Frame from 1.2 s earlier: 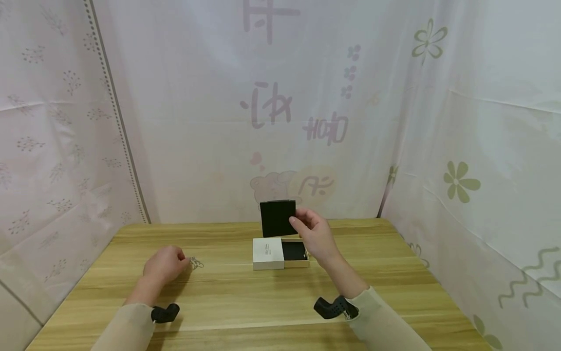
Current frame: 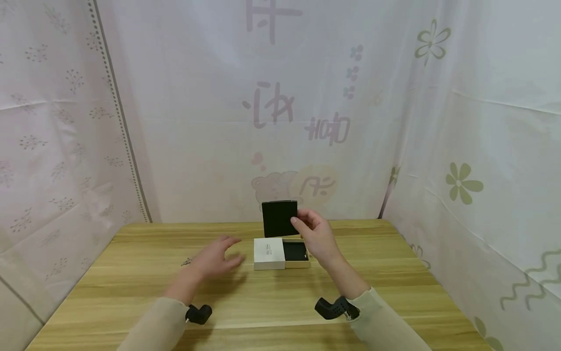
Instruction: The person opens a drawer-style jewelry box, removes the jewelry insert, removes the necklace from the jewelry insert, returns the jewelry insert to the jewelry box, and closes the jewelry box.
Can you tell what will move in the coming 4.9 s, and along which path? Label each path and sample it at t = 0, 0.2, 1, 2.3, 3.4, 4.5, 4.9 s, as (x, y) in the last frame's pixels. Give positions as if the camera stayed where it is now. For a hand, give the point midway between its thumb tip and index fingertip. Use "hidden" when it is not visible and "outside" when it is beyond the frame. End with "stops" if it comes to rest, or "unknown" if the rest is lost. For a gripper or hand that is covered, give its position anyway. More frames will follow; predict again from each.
black square jewelry insert: (280, 218) (280, 219) (282, 219) (299, 225) (302, 232) (304, 243) (302, 245)
left hand: (251, 248) (263, 251) (268, 258) stops
right hand: (302, 218) (301, 218) (303, 218) (319, 224) (321, 231) (324, 239) (321, 242)

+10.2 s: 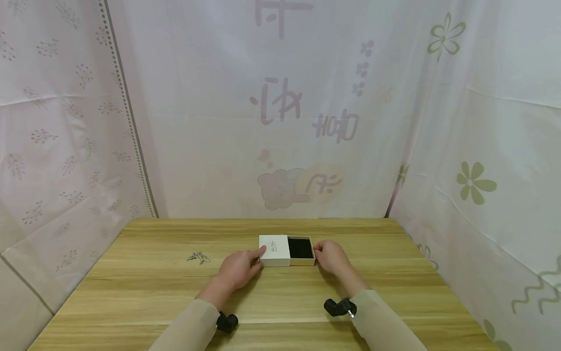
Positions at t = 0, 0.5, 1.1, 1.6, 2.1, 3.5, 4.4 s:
right hand: (324, 251) (322, 251) (319, 250) (313, 250) (310, 250) (301, 252) (299, 251)

